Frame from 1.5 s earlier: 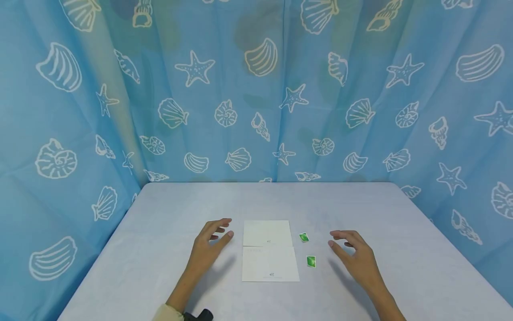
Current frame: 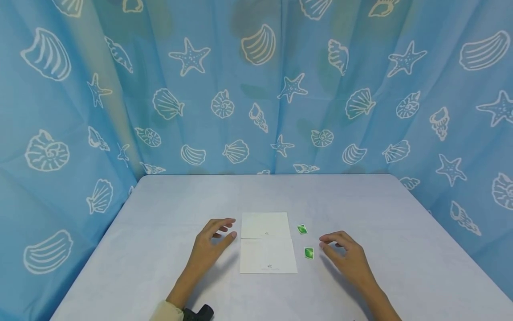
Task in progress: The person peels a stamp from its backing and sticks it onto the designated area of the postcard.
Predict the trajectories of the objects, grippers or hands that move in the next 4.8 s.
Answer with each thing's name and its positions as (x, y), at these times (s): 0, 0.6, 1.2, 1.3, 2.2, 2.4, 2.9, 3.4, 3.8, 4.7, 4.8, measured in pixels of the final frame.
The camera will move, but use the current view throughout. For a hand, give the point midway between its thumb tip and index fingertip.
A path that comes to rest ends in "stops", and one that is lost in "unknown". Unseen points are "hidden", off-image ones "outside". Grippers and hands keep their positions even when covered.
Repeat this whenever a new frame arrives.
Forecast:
green postage stamp: (309, 252) (309, 252) (309, 252) (309, 252) (309, 252) (309, 252) (309, 252) (308, 251) (309, 250) (312, 237) (312, 236)
right hand: (321, 237) (320, 240) (319, 242) (318, 242) (317, 243) (316, 244) (313, 245) (314, 247) (316, 245) (319, 231) (319, 230)

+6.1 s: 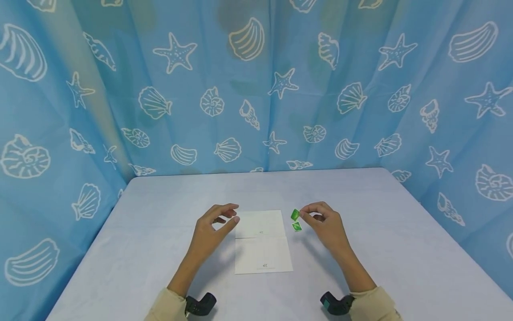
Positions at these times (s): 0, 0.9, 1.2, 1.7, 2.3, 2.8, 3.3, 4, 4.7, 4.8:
green postage stamp: (295, 215) (291, 207) (290, 206) (292, 202) (291, 201) (288, 199) (283, 197) (281, 196) (274, 195) (274, 193)
left hand: (243, 210) (252, 203) (255, 201) (260, 200) (262, 200) (262, 199) (262, 197) (267, 195) (266, 191) (265, 190)
right hand: (302, 210) (299, 204) (297, 202) (299, 199) (299, 198) (296, 197) (291, 195) (289, 193) (282, 192) (282, 191)

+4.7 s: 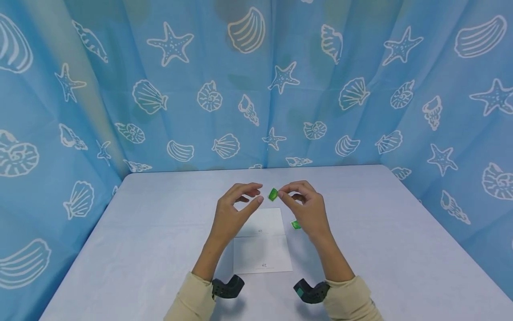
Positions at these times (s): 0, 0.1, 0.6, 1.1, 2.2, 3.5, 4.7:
right hand: (282, 191) (282, 190) (281, 188) (279, 190) (274, 198) stops

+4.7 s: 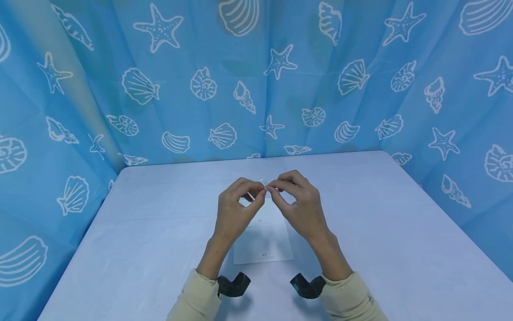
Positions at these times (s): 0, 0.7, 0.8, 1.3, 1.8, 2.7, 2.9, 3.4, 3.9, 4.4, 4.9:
clear stamp backing film: hidden (275, 181) (277, 180) (291, 175) (304, 188) (307, 214) (303, 217) (303, 226) (299, 231) (297, 236) (297, 235)
right hand: (274, 187) (282, 183) (283, 182) (298, 176) (311, 188) (315, 212) (312, 216) (310, 223) (307, 230) (307, 235) (306, 221)

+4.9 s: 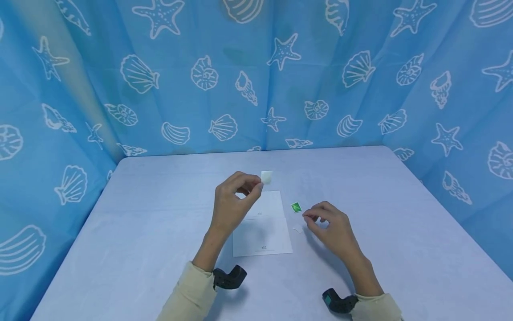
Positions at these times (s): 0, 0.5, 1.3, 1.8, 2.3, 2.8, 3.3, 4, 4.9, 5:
green postage stamp: (266, 177) (264, 175) (267, 178) (265, 181) (272, 178) (268, 184) (272, 186) (276, 181) stops
left hand: (265, 183) (264, 182) (266, 184) (267, 184) (269, 183) (271, 186) (269, 187) (251, 187) (243, 198) (242, 199)
right hand: (307, 216) (300, 197) (275, 183) (270, 182) (281, 175) (278, 180) (281, 185) (285, 180) stops

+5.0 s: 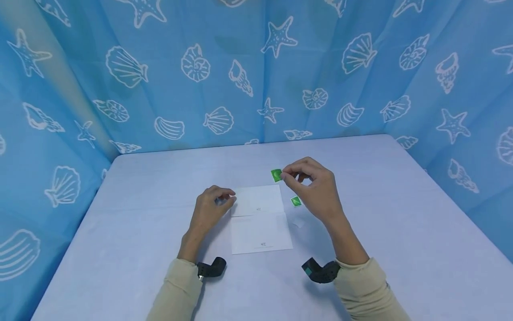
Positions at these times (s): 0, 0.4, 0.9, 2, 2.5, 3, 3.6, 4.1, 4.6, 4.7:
green postage stamp: (277, 175) (279, 173) (278, 177) (278, 184) (277, 184) (276, 185) (274, 186) stops
right hand: (286, 174) (287, 172) (286, 176) (285, 183) (284, 183) (284, 184) (283, 185) stops

